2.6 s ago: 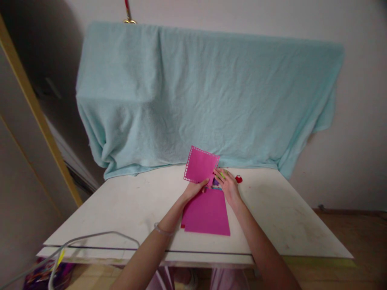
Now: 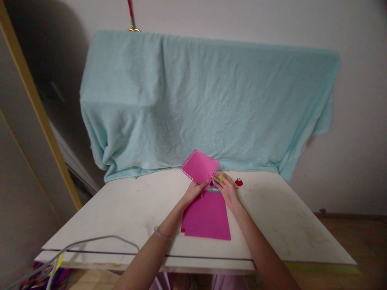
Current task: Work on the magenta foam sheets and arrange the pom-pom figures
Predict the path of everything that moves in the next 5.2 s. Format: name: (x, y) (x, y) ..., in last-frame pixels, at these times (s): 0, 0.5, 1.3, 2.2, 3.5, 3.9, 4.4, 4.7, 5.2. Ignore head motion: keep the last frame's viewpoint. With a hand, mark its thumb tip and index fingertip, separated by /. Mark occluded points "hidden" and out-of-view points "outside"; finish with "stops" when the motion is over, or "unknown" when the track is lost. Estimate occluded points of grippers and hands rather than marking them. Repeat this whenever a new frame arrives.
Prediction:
left hand: (209, 181)/(208, 187) (209, 181)/(207, 187) (209, 181)/(206, 188) (207, 179)/(207, 176) (208, 179)/(205, 194) stops
right hand: (221, 176)/(219, 173) (222, 175)/(220, 173) (221, 176)/(219, 174) (222, 174)/(220, 173) (214, 181)/(212, 175) (214, 181)/(213, 175) (214, 180)/(212, 176) stops

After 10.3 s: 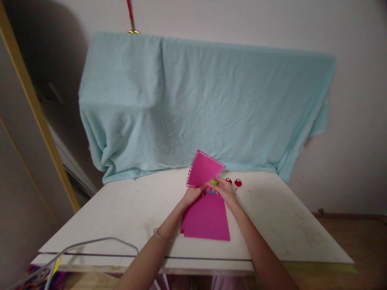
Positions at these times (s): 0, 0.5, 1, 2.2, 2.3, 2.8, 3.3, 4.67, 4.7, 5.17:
right hand: (210, 184)/(212, 183) (209, 186)/(212, 183) (210, 184)/(212, 183) (210, 187)/(211, 186) (210, 187)/(211, 185) (210, 185)/(210, 184) (210, 183)/(211, 184) (222, 173)/(217, 180) stops

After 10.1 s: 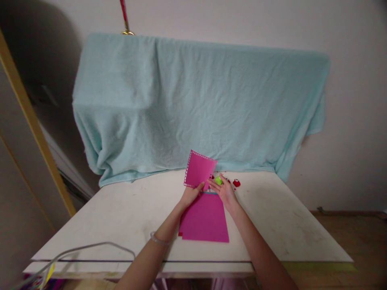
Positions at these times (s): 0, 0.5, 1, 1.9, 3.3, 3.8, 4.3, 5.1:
green craft paper punch: (218, 180) (219, 180) (219, 180) (305, 287) hidden hidden (221, 173) (220, 177)
right hand: (219, 176)/(217, 177) (221, 175)/(218, 176) (220, 175)/(217, 176) outside/(262, 252) unknown

